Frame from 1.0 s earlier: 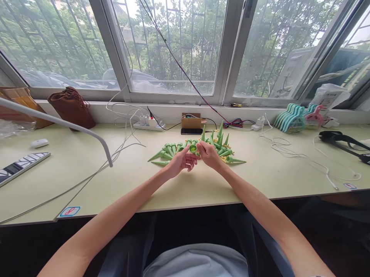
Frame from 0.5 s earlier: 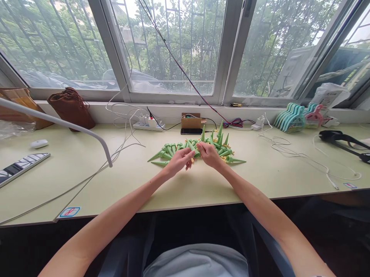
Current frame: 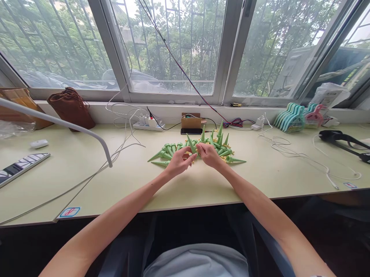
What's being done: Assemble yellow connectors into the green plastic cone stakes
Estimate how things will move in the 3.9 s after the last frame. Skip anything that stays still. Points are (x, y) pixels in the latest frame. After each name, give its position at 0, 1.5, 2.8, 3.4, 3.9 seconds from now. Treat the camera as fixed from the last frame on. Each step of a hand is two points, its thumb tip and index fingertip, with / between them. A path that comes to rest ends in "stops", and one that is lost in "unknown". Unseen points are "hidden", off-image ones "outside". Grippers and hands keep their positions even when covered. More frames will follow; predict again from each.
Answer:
green plastic cone stake: (192, 145) (195, 154) (194, 153) (195, 160) (193, 152)
left hand: (199, 156)/(196, 155) (194, 157)/(198, 155) (194, 147)/(192, 151) (196, 152)/(192, 149) (195, 154)/(193, 150)

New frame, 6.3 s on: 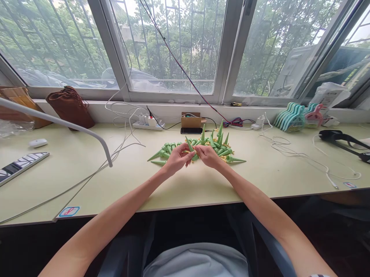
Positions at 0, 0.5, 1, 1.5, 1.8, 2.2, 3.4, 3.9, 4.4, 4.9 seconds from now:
green plastic cone stake: (190, 146) (191, 146) (192, 147) (194, 151) (197, 152) (197, 153) (195, 146) (195, 152) (197, 158) (193, 152)
left hand: (197, 153)/(194, 152) (196, 154)/(193, 152) (196, 154)/(194, 149) (194, 155)/(196, 150) (194, 157)/(200, 154) (194, 156)/(200, 152) (192, 143)/(190, 146) (195, 147)/(192, 150) (198, 151)/(194, 146) (194, 155)/(197, 147)
right hand: (195, 147)/(200, 155) (195, 148)/(200, 155) (195, 146)/(201, 155) (195, 145)/(201, 157) (195, 147)/(201, 157) (194, 145)/(201, 156) (200, 139)/(204, 149) (196, 144)/(201, 153) stops

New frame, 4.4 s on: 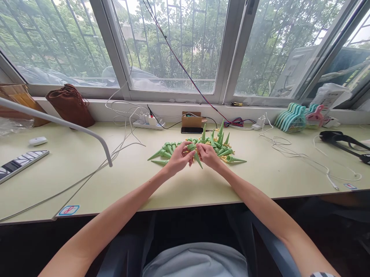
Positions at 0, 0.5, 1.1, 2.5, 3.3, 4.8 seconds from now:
green plastic cone stake: (197, 158) (194, 152) (192, 147) (196, 150) (195, 148) (198, 158)
left hand: (198, 151)/(194, 146) (194, 154)/(198, 147) (193, 151)/(192, 143) (197, 149)/(193, 155) (193, 153)/(195, 149) (198, 153)/(192, 154)

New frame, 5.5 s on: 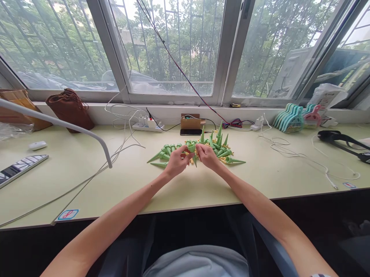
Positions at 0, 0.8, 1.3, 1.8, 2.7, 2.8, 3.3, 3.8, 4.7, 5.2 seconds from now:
green plastic cone stake: (194, 158) (191, 160) (191, 160) (191, 160) (189, 158) (189, 158) (189, 158) (190, 159) (191, 171) (191, 170)
left hand: (196, 155)/(192, 154) (196, 150)/(196, 153) (196, 150)/(197, 154) (195, 150)/(197, 153) (198, 157)/(194, 149) (198, 157)/(194, 150) (198, 157)/(194, 149) (196, 158)/(194, 150) (197, 162)/(196, 161) (195, 155)/(194, 158)
right hand: (195, 144)/(199, 155) (190, 149)/(198, 157) (192, 148)/(197, 158) (193, 147)/(197, 158) (193, 148)/(201, 157) (193, 148)/(200, 157) (193, 149)/(200, 158) (193, 148)/(201, 157) (197, 148)/(204, 155) (205, 144)/(208, 149)

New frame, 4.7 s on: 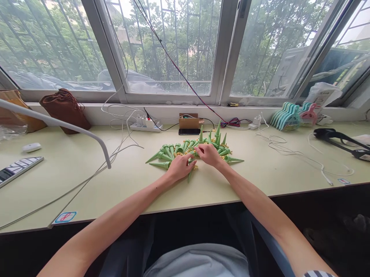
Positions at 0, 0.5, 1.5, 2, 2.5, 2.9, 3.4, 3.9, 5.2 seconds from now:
green plastic cone stake: (190, 171) (190, 170) (189, 170) (189, 170) (190, 170) (190, 170) (190, 169) (190, 172) (189, 159)
small yellow connector: hidden (220, 167) (220, 167) (207, 160) (195, 153) (194, 153) (193, 153) (195, 152) (194, 150)
left hand: (196, 161)/(195, 161) (193, 155)/(192, 158) (195, 158)/(194, 160) (195, 157)/(193, 160) (195, 159)/(194, 158) (192, 155)/(193, 158) (191, 155)/(192, 157) (196, 164)/(195, 162) (189, 151)/(187, 149)
right hand: (196, 148)/(202, 155) (204, 144)/(206, 149) (217, 166)/(219, 163) (214, 164)/(214, 163) (196, 153)/(196, 154) (194, 154)/(196, 156) (194, 153)/(197, 155) (197, 151)/(198, 153) (197, 149)/(197, 153)

